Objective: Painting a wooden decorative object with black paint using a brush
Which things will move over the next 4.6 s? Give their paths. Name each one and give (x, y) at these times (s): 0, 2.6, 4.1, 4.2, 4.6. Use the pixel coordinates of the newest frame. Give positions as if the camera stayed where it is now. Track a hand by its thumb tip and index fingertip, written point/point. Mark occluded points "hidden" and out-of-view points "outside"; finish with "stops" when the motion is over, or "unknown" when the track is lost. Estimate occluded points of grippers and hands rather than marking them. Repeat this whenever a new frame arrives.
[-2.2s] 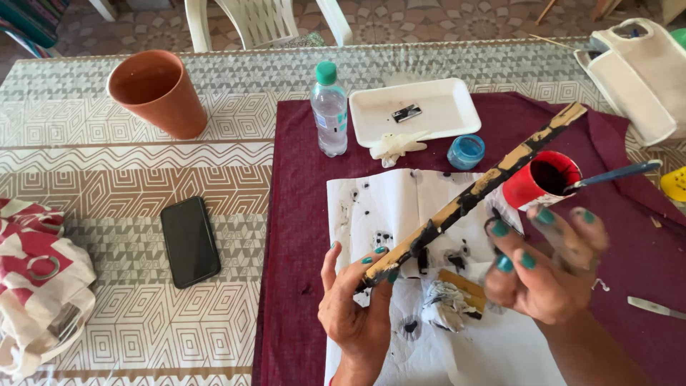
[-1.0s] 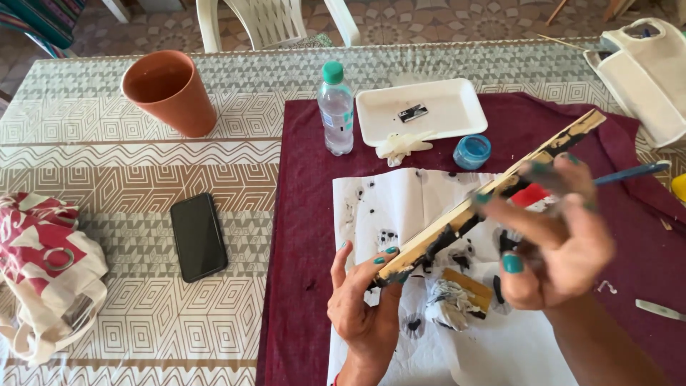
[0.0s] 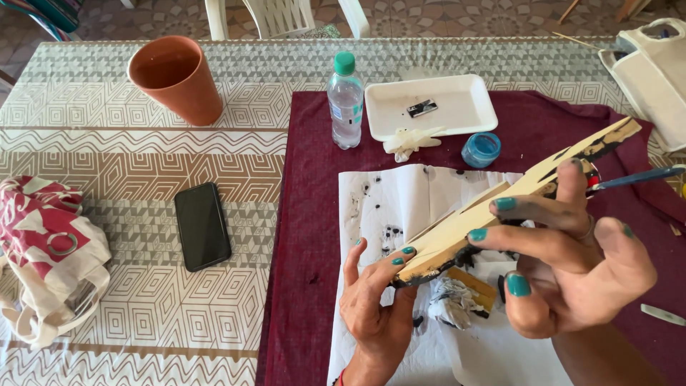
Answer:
black-painted wooden cutout: (504, 202) (503, 187) (502, 184) (503, 184) (500, 189)
left hand: (411, 276)/(403, 265) (408, 258)/(405, 248) (420, 254)/(405, 252) (422, 255)/(406, 254) (423, 261)/(404, 257)
right hand: (525, 282)/(608, 240) (485, 299)/(508, 252) (562, 215)/(545, 222) (607, 182)/(609, 166) (535, 181)/(552, 181)

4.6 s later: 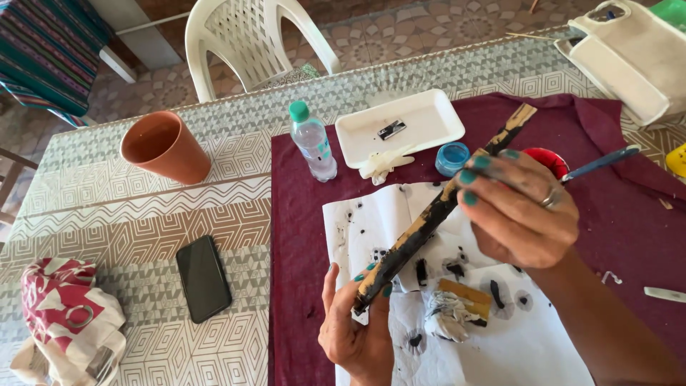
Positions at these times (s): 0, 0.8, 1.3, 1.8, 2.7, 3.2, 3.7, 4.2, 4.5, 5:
black-painted wooden cutout: (442, 206) (435, 206) (434, 204) (433, 208) (441, 209) (434, 210) (430, 210) (433, 211) (425, 207) (419, 207)
left hand: (384, 285)/(364, 285) (378, 285)/(359, 284) (375, 286)/(353, 282) (375, 288)/(354, 284) (379, 291)/(358, 286) (375, 290)/(352, 289) (374, 292)/(352, 293) (376, 293)/(353, 292) (369, 290)/(346, 288) (362, 291)/(338, 284)
right hand: (462, 197)/(469, 197) (439, 258)/(452, 207) (475, 230)/(516, 158) (473, 258)/(480, 216) (485, 244)/(517, 160) (491, 249)/(557, 179) (471, 247)/(545, 195) (517, 224)/(574, 169) (501, 229)/(527, 186) (483, 226)/(506, 172)

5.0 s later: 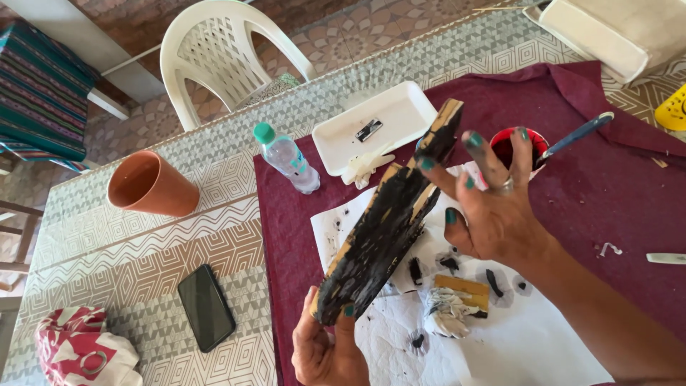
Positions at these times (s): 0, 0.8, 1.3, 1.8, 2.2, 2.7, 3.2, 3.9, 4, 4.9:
black-painted wooden cutout: (392, 212) (392, 220) (397, 220) (396, 222) (390, 222) (394, 226) stops
right hand: (447, 228)/(458, 172) (450, 226)/(450, 178) (480, 169)/(543, 106) (472, 176)/(498, 132) (508, 177)/(515, 136) (476, 174)/(482, 144) (490, 191)/(511, 135) (465, 220)/(505, 146) (461, 220)/(502, 149) (522, 217)/(578, 104)

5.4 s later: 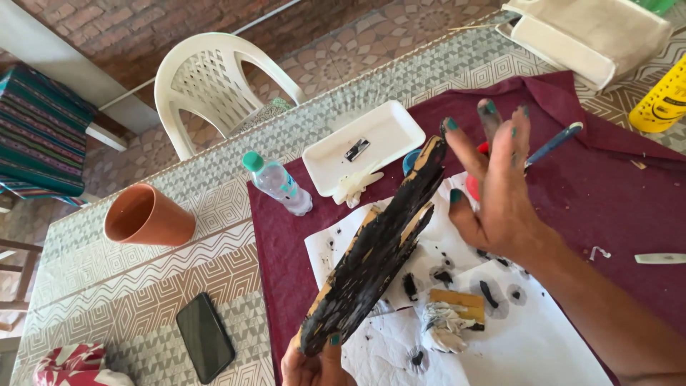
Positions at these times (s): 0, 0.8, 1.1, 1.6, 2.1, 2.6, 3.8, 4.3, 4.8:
right hand: (454, 194)/(506, 129) (469, 195)/(475, 165) (484, 212)/(499, 165) (471, 210)/(497, 152) (473, 206)/(495, 134) (463, 207)/(451, 178) (425, 284)/(464, 190) (422, 326)/(458, 219) (457, 254)/(482, 206)

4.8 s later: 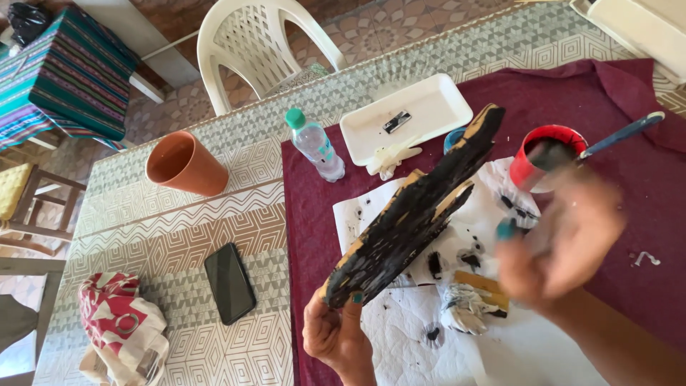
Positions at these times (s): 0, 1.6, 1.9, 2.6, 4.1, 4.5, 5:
black-painted wooden cutout: (416, 214) (404, 183) (423, 174) (442, 169) (355, 254) (378, 244) (383, 242)
left hand: (357, 294)/(330, 288) (334, 279)/(322, 272) (364, 263)/(355, 250) (378, 269)/(352, 247) (269, 318)/(256, 326) (291, 302)/(275, 309) (296, 304)/(279, 310)

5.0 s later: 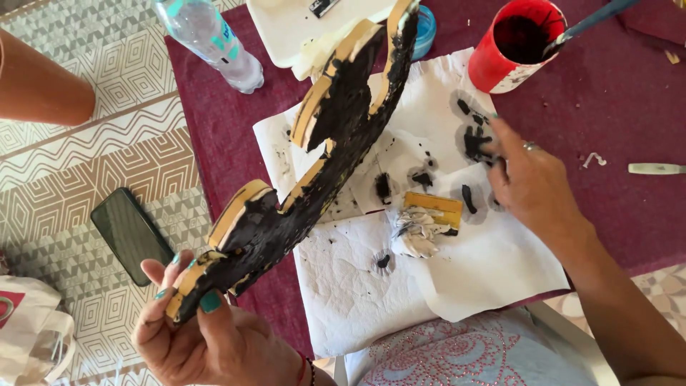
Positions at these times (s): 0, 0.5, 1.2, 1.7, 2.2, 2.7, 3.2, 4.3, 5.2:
black-painted wooden cutout: (319, 182) (322, 183) (317, 183) (241, 236) (196, 275) (193, 275) (199, 268) (208, 249) (227, 227)
left hand: (197, 292)/(170, 307) (203, 291)/(175, 307) (203, 280)/(191, 299) (228, 290)/(181, 309) (216, 310)/(170, 319) (212, 309)/(166, 320) (215, 305)/(172, 313) (210, 305)/(174, 313) (207, 299)/(174, 318)
right hand: (502, 166)/(490, 120) (492, 127)/(461, 81) (484, 134)/(462, 98) (307, 281)/(258, 248) (219, 319)/(166, 327) (258, 241)/(222, 276) (265, 275)/(189, 317) (262, 281)/(200, 294) (300, 299)/(286, 233)

